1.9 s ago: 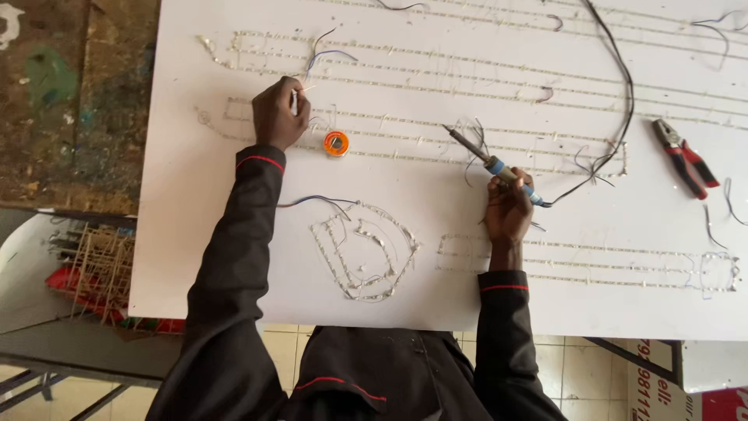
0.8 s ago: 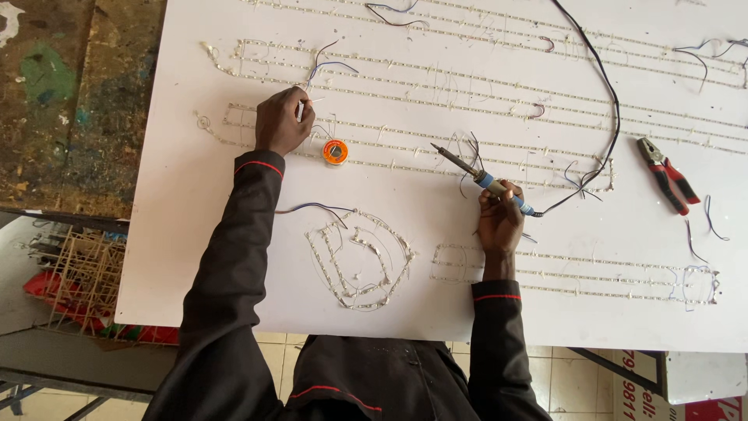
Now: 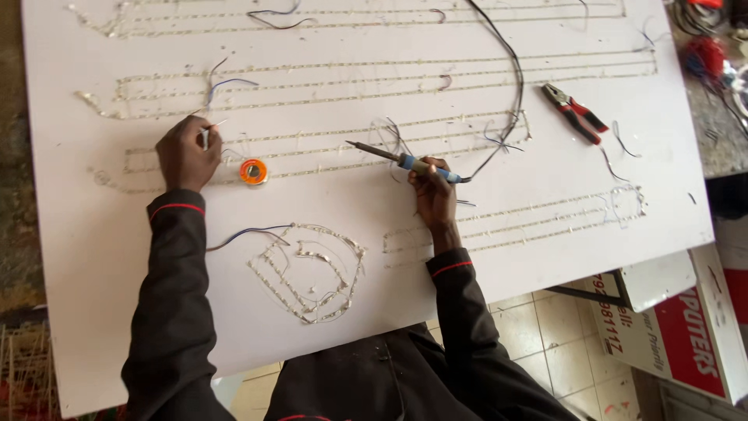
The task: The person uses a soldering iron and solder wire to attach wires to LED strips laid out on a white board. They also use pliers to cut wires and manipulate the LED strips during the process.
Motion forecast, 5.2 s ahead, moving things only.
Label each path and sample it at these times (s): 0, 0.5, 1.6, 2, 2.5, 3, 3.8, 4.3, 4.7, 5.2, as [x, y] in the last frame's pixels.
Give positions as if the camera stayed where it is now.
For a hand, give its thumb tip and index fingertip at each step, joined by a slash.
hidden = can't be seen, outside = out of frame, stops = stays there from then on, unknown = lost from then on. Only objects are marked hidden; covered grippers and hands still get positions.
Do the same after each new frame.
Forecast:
blue-handled soldering iron: [408, 161] [404, 162] [397, 158] [406, 153] [406, 153] [435, 98] [397, 78] [386, 78] stops
strand of solder wire: [213, 127] [202, 126] [265, 141] [304, 130] [297, 102] [313, 90] stops
left hand: [213, 130]/[209, 129] [203, 126]/[201, 127] [260, 143]/[258, 143] [299, 132]/[297, 137] [290, 105]/[292, 107] [313, 95]/[307, 92] stops
right hand: [433, 165]/[428, 159] [430, 165]/[425, 158] [424, 162]/[418, 155] [431, 162]/[426, 154] [426, 165]/[425, 155] [467, 94]/[456, 98] [423, 63]/[411, 73] [410, 60]/[400, 73] stops

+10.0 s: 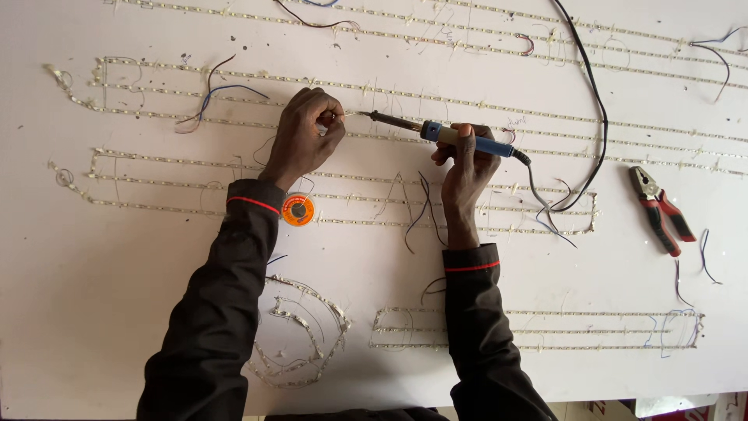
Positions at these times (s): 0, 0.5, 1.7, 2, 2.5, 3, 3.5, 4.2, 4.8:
blue-handled soldering iron: [432, 131] [433, 130] [431, 130] [431, 131] [447, 125] [498, 118] [543, 119] [497, 114] [479, 116]
strand of solder wire: [344, 115] [345, 115] [347, 114] [347, 115] [343, 105] [292, 124] [260, 132] [247, 161] [247, 161]
short blue wire: [233, 85] [233, 85] [233, 85] [233, 85] [233, 85] [233, 85] [233, 85] [256, 89] [325, 93]
left hand: [341, 120]/[340, 122] [340, 122]/[340, 123] [335, 122]/[338, 122] [337, 120]/[340, 120] [332, 108]/[333, 111] [280, 139]/[280, 140] [260, 147]/[259, 149] [240, 99]/[256, 91] [314, 97]/[324, 101]
right hand: [467, 126]/[453, 130] [466, 124]/[453, 129] [467, 127]/[452, 132] [466, 127]/[451, 132] [487, 124]/[465, 131] [535, 131]/[519, 122] [572, 143]/[545, 133] [540, 126]/[514, 119] [523, 121]/[497, 116]

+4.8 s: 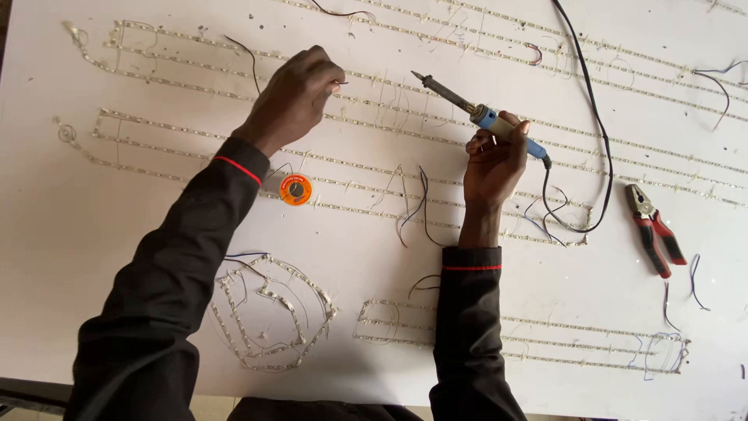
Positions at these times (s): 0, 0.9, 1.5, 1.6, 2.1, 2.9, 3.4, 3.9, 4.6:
blue-handled soldering iron: [484, 117] [474, 128] [450, 128] [448, 129] [443, 127] [442, 127] [444, 127] [448, 126] [455, 125]
short blue wire: [337, 83] [360, 102] [362, 100] [362, 100] [363, 99] [306, 84] [306, 79] stops
left hand: [326, 82]/[335, 87] [355, 100]/[360, 103] [358, 97]/[359, 104] [357, 99]/[359, 105] [350, 97]/[360, 102] [346, 102]/[358, 104] stops
right hand: [526, 125]/[501, 119] [516, 132]/[496, 126] [489, 126]/[471, 125] [488, 127]/[470, 125] [479, 126]/[462, 128] [476, 127]/[461, 129] [479, 128]/[462, 129] [484, 129]/[467, 128] [491, 129]/[474, 127]

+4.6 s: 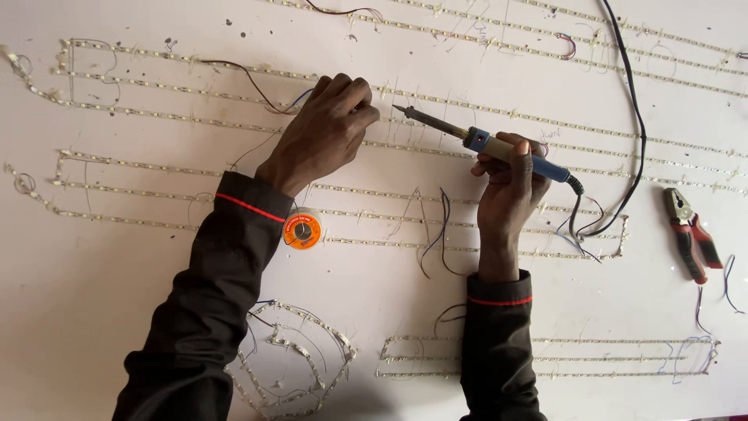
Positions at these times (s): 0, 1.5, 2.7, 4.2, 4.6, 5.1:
blue-handled soldering iron: [478, 140] [496, 137] stops
short blue wire: [304, 95] [324, 90] [324, 90] [364, 113] [354, 105] [363, 112]
short black wire: [249, 76] [224, 7] [104, 65] hidden hidden hidden
left hand: [347, 115]/[360, 126] [167, 19]/[168, 17] outside/[67, 10] [345, 117]/[361, 121] [319, 113]/[334, 122] [343, 119]/[346, 124]
right hand: [524, 146]/[500, 141] [544, 143]/[511, 140] stops

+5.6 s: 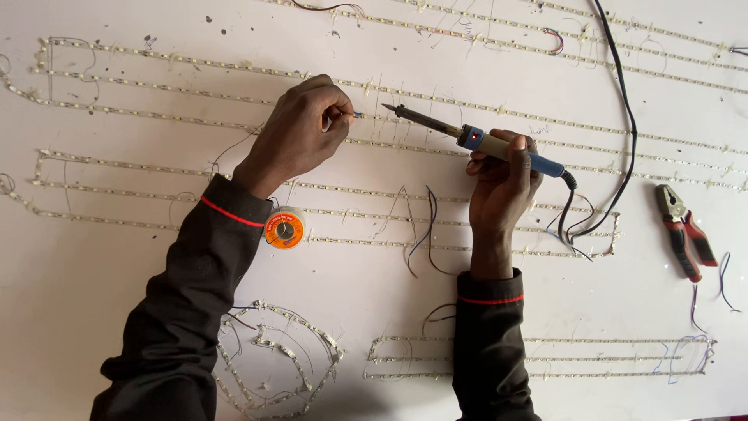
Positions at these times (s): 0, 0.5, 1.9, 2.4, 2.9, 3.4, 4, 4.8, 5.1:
blue-handled soldering iron: [472, 138] [451, 142] [486, 81] [518, 106] [544, 116] [648, 170] [746, 208] [743, 218] [745, 222]
red and black pliers: [684, 229] [684, 229] [684, 229] [684, 229] [667, 209] [687, 237] [677, 244] [658, 244] [654, 245]
short blue wire: [354, 115] [354, 114] [321, 110] stops
short black wire: hidden hidden [439, 128] [503, 152] [577, 179] [663, 211] [731, 255] hidden hidden
left hand: [340, 119]/[344, 123] [341, 120]/[344, 121] [427, 132]/[434, 135] [542, 143]/[541, 146] [558, 160]/[560, 162] [655, 220]/[653, 215] [718, 255]/[722, 260] [713, 262]/[725, 268] [712, 268]/[726, 274]
right hand: [521, 141]/[493, 137] [498, 141]/[473, 139] [521, 131]/[497, 93] [470, 211]/[483, 163] [644, 219]/[668, 201] [679, 232]/[647, 190] [619, 259]/[623, 234] [609, 256]/[618, 240] [608, 255]/[615, 235]

